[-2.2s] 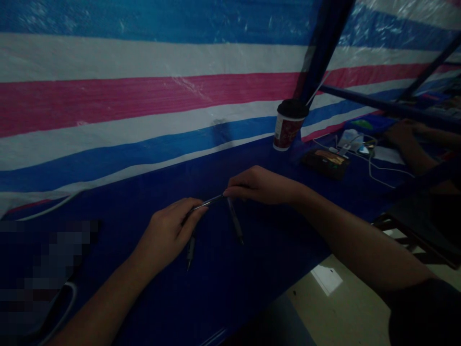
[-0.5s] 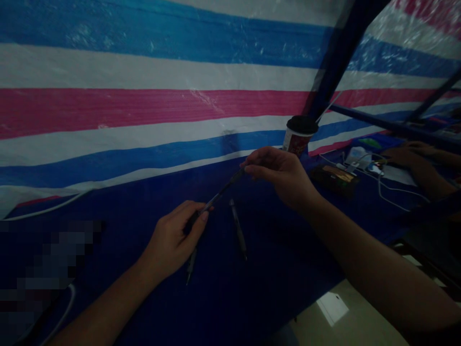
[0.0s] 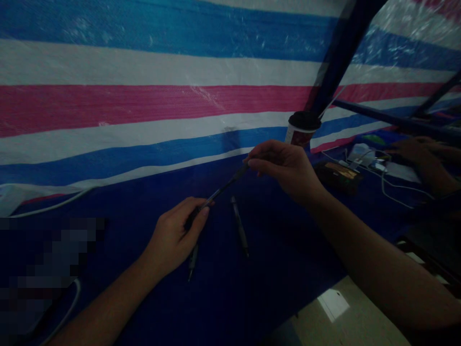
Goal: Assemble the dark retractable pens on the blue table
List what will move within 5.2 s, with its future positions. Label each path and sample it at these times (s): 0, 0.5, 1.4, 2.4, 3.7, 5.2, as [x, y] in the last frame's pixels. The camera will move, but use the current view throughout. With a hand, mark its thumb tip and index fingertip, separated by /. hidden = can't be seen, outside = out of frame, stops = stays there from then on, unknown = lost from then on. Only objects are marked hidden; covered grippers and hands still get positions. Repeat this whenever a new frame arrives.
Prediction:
dark retractable pen: [221, 190] [220, 193] [220, 193] [220, 207] [247, 221] [247, 206]
dark retractable pen: [194, 257] [194, 257] [194, 257] [194, 257] [196, 252] [208, 225]
left hand: [208, 210]/[214, 207] [208, 209]/[214, 202] [205, 205]/[210, 201] [208, 210]/[213, 216] [213, 212]/[203, 210] [207, 203]/[199, 191]
right hand: [246, 165]/[251, 159] [237, 189]/[240, 180] [235, 195]/[241, 193] [237, 200]/[241, 205] [227, 205]/[230, 186] [230, 192]/[237, 173]

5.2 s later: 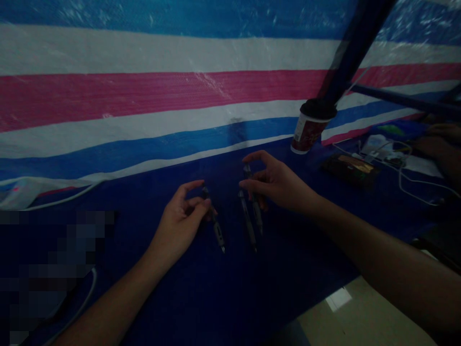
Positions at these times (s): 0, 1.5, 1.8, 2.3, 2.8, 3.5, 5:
dark retractable pen: [254, 201] [260, 216] stops
dark retractable pen: [215, 220] [216, 201] [225, 205] [221, 203] [226, 214] [224, 203] [221, 195]
left hand: [213, 198]/[205, 185] [211, 203]/[204, 195] [210, 207]/[216, 208] [207, 206]/[214, 194] [217, 218]/[222, 210] [214, 206]/[214, 215] [209, 200]/[212, 211]
right hand: [238, 187]/[244, 167] [234, 206]/[263, 218] [239, 217]/[267, 222] [236, 210]/[261, 219] [237, 221]/[263, 227] [237, 199]/[244, 208] [243, 189]/[242, 171]

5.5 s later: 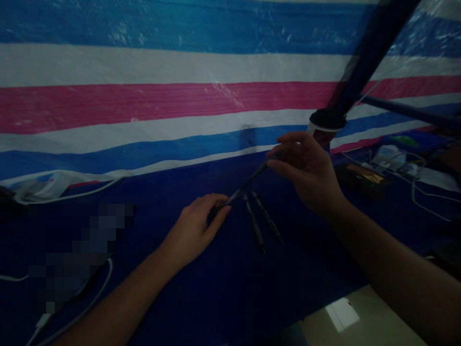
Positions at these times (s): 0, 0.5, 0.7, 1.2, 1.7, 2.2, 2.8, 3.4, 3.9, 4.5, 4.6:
dark retractable pen: [239, 191] [239, 188] [235, 194] [230, 199] [232, 202] [238, 200] [235, 197] [234, 196] [226, 197] [224, 213] [233, 219]
left hand: [228, 209]/[230, 204] [228, 207]/[230, 203] [228, 208]/[232, 204] [224, 204]/[229, 202] [227, 205]/[233, 203] [227, 205]/[232, 202] [226, 202]/[230, 199] [219, 200]/[225, 195] [214, 192]/[203, 185] [223, 191]/[212, 179] [233, 201]/[221, 184]
right hand: [268, 166]/[280, 144] [267, 166]/[269, 153] [254, 182]/[258, 180] [251, 189]/[256, 188] [252, 191]/[261, 199] [273, 153]/[283, 185] [262, 167]/[268, 181] [249, 193]/[272, 210] [247, 221]/[271, 232] [259, 185]/[276, 201] [269, 192]/[278, 212]

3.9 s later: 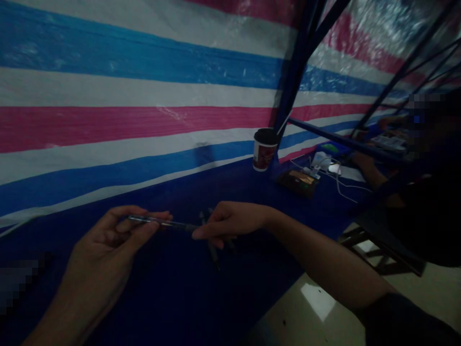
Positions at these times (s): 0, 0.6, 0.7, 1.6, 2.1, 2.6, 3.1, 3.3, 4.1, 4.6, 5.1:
dark retractable pen: [228, 240] [228, 240] [228, 240] [228, 240] [228, 240] [214, 237] [213, 240] [215, 235] [204, 196] [204, 197] [206, 202]
dark retractable pen: [212, 248] [212, 248] [212, 248] [212, 248] [212, 248] [212, 248] [203, 248] [201, 250] [189, 262] stops
dark retractable pen: [164, 223] [168, 236] [175, 239] [185, 264] [185, 265] [195, 253] [196, 251] [195, 255] [170, 269] stops
left hand: [159, 217]/[147, 211] [172, 214]/[162, 202] [181, 223]/[171, 206] [189, 227]/[183, 211] [189, 224]/[184, 213] [198, 219]/[195, 211] [201, 221]/[202, 216] [206, 224]/[202, 224] [196, 205]/[196, 205] [197, 207]/[199, 198] [196, 209]/[200, 223]
right hand: [190, 242]/[222, 246] [208, 202]/[228, 214] [217, 208]/[231, 224] [232, 216]/[235, 216] [231, 222]/[229, 224] [214, 238]/[221, 232] [223, 259]/[223, 257] [217, 254]/[222, 257] [206, 165]/[218, 175] [209, 172]/[212, 188] [204, 180]/[216, 195]

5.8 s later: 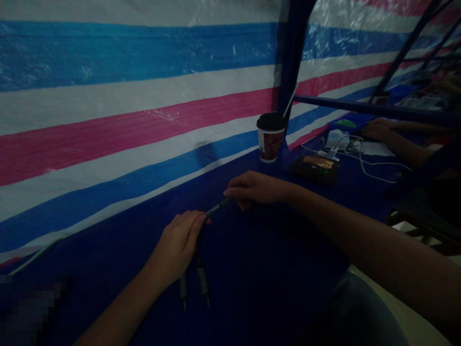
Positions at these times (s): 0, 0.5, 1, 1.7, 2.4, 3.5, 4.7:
dark retractable pen: [215, 208] [215, 207] [215, 210] [219, 202] [219, 211] [216, 215] [232, 244]
left hand: [206, 215]/[209, 226] [204, 216]/[212, 225] [204, 217]/[211, 225] [210, 223]/[213, 225] [210, 223]/[214, 224] [207, 225]/[213, 223] [230, 248]/[224, 246]
right hand: [222, 199]/[230, 203] [231, 203]/[230, 190] [228, 192]/[237, 201] [242, 167]/[245, 164] [231, 191]/[247, 199] [228, 208]/[242, 214] [236, 242]/[226, 232]

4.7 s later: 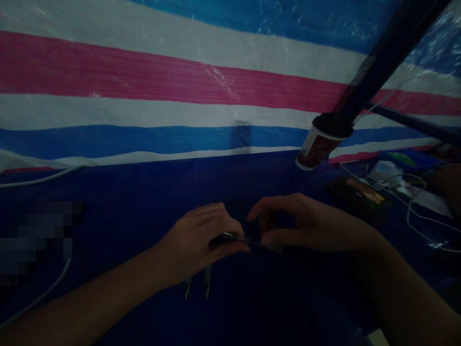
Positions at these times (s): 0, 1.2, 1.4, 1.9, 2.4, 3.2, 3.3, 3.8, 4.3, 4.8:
dark retractable pen: [251, 241] [264, 209] [266, 200] [257, 210] [261, 208] [262, 213] [261, 213] [262, 217] [262, 222] [262, 243]
dark retractable pen: [208, 276] [208, 276] [208, 276] [208, 276] [208, 276] [208, 276] [208, 276] [208, 276] [208, 238] [224, 201]
left hand: [248, 246]/[239, 239] [224, 203]/[214, 213] [225, 206]/[213, 216] [226, 207]/[218, 207] [226, 205]/[222, 205] [229, 211]/[229, 203] [231, 212]/[229, 202] [227, 209]/[232, 199] [217, 194]/[224, 183] [205, 181]/[199, 188]
right hand: [259, 243]/[247, 225] [256, 200]/[255, 170] [262, 191]/[264, 156] [248, 205]/[252, 169] [250, 200]/[255, 175] [243, 202]/[252, 179] [241, 203]/[251, 179] [246, 199]/[250, 183] [241, 206]/[250, 190] [233, 214]/[251, 217]

